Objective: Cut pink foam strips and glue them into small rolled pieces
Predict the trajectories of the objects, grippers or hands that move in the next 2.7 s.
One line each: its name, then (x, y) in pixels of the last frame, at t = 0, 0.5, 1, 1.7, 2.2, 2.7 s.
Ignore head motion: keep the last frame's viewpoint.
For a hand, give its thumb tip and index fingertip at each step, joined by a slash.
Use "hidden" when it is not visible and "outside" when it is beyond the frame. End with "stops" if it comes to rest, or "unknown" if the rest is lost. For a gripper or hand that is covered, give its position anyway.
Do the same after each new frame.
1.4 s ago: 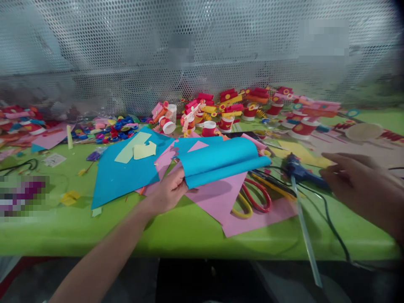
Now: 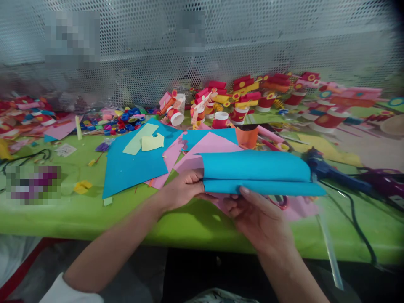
partly rolled blue sheet: (259, 173) (258, 176) (260, 177) (252, 174) stops
left hand: (225, 190)/(234, 186) (222, 187)/(227, 182) (218, 183)/(224, 183) (214, 178)/(219, 176) (215, 178)/(221, 178) (212, 177)/(219, 181)
right hand: (240, 187)/(240, 186) (241, 185)/(240, 188) (235, 188)/(239, 187) (247, 180)/(248, 184) (247, 176)/(253, 187) (248, 178)/(253, 187)

